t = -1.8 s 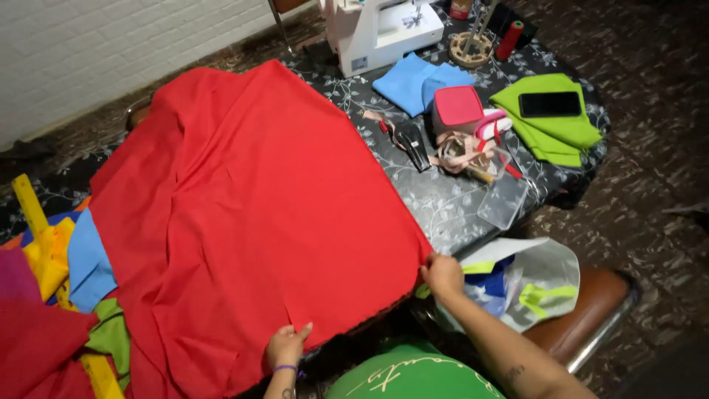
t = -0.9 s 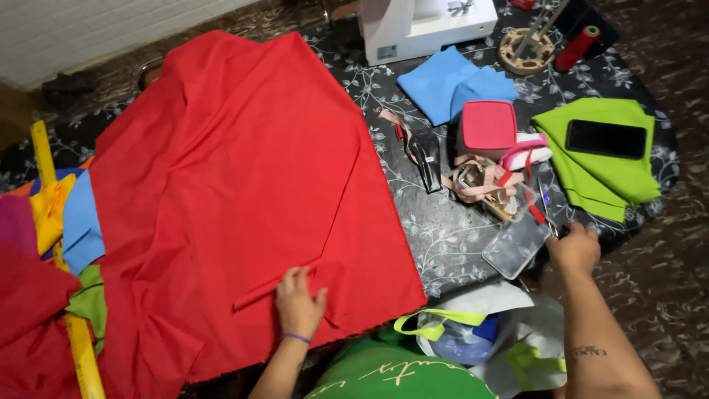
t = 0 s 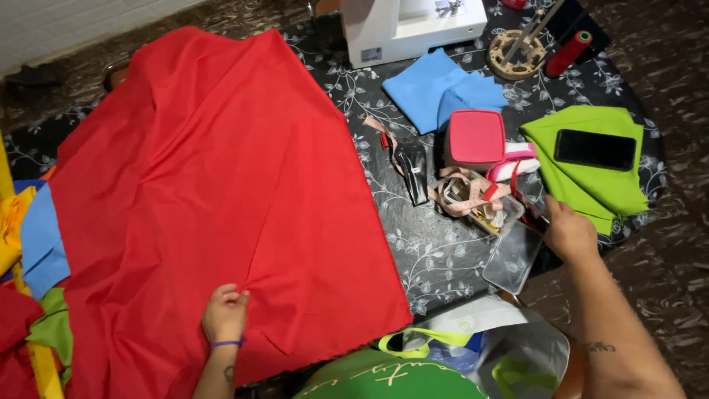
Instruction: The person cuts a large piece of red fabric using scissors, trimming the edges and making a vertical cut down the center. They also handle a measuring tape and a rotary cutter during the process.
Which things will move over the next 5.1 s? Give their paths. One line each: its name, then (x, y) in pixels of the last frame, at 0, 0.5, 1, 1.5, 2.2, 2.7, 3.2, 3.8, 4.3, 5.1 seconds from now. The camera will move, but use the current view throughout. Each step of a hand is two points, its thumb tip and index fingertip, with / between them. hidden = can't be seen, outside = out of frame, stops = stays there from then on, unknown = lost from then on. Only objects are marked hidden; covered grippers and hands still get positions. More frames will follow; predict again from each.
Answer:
large red fabric: (224, 208) (226, 219) (226, 219) (225, 222) (224, 227) (225, 226) (225, 226) (220, 229) (218, 230) (214, 230)
metal scissors: (534, 211) (565, 236) (408, 339) (435, 356) (419, 357) (416, 349) (418, 348) (420, 341) (418, 334) (409, 328)
left hand: (245, 292)/(235, 288) (378, 303)/(377, 295) (416, 332)/(414, 337) (384, 363)/(398, 335) (384, 348)/(400, 329) (383, 347)/(400, 330) (384, 347)/(400, 330) (380, 346)/(399, 329) stops
right hand: (554, 226)/(545, 196) (591, 254)/(596, 240) (416, 377)/(416, 352) (441, 395)/(437, 387) (419, 388)/(418, 378) (413, 373)/(411, 370) (416, 372)/(415, 367) (419, 362)/(422, 372) (426, 368)/(422, 366) (409, 348)/(414, 355)

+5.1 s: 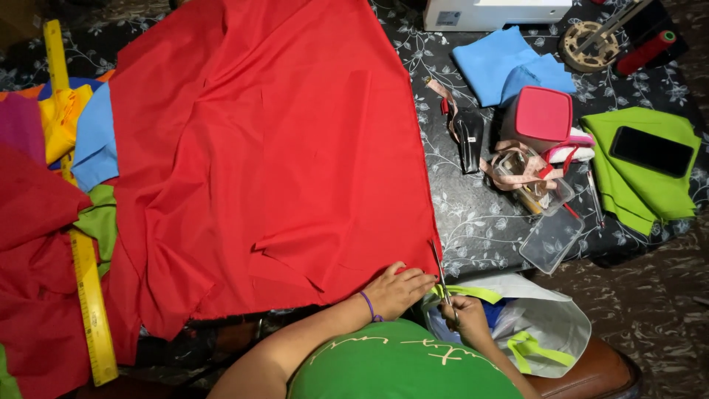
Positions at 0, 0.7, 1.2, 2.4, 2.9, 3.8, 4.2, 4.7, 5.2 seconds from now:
metal scissors: (443, 286) (443, 284) (443, 273) (441, 258) (439, 249) (437, 242) (435, 233) stops
right hand: (439, 304)/(443, 312) (439, 302)/(440, 312) (437, 290)/(440, 300) (436, 277)/(440, 287) (434, 263)/(440, 278) (433, 258)/(440, 271) (429, 248)/(428, 253) (428, 251)/(431, 258) (429, 247)/(439, 257)

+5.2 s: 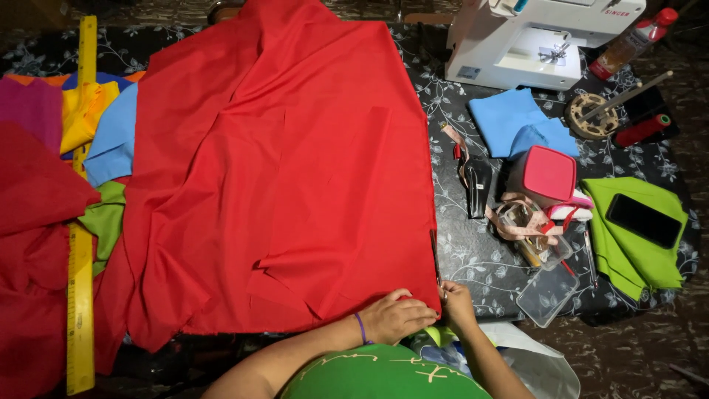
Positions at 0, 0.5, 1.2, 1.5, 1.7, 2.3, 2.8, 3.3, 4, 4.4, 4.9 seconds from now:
metal scissors: (438, 268) (435, 255) (435, 256) (435, 251) (435, 243) (432, 238) (433, 238) (431, 224) (431, 224) (431, 215) (433, 225)
right hand: (430, 284)/(439, 295) (428, 269)/(434, 280) (428, 272)/(438, 284) (429, 266)/(436, 276) (428, 258)/(438, 272) (423, 251)/(431, 262) (423, 253)/(429, 264) (425, 239)/(433, 251) (424, 237)/(435, 250) (426, 231)/(436, 241) (428, 242)/(439, 254)

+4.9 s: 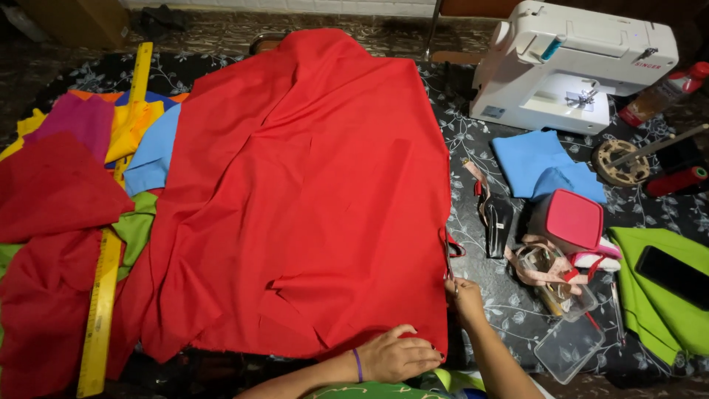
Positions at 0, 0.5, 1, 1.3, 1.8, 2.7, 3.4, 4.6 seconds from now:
metal scissors: (449, 262) (450, 259) (452, 278) (449, 268) (447, 249) (445, 244) (451, 250) (447, 224)
right hand: (442, 278)/(453, 293) (442, 278)/(448, 289) (449, 291)/(441, 302) (445, 281)/(455, 301) (438, 260)/(435, 270) (433, 255)/(443, 272) (446, 262)/(452, 280) (436, 233)/(439, 248)

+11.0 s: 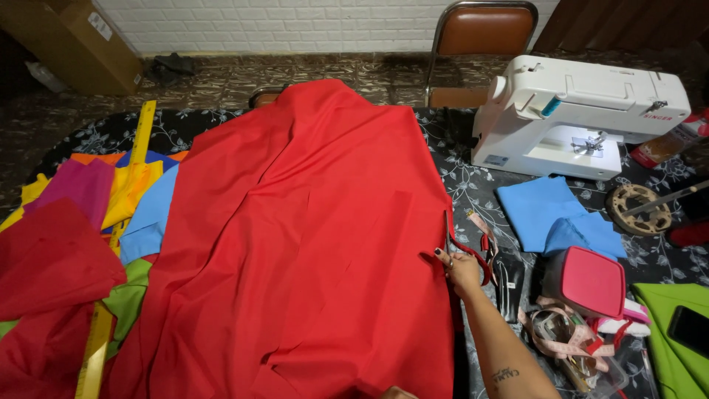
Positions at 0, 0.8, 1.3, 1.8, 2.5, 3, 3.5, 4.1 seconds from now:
metal scissors: (448, 242) (447, 229) (448, 231) (491, 283) (480, 319) (482, 331) stops
right hand: (436, 250)/(446, 265) (437, 232)/(443, 248) (437, 237)/(447, 252) (480, 306)/(503, 308) (482, 344)/(489, 339) (305, 394)/(289, 385) (304, 398)/(315, 375) outside/(318, 395)

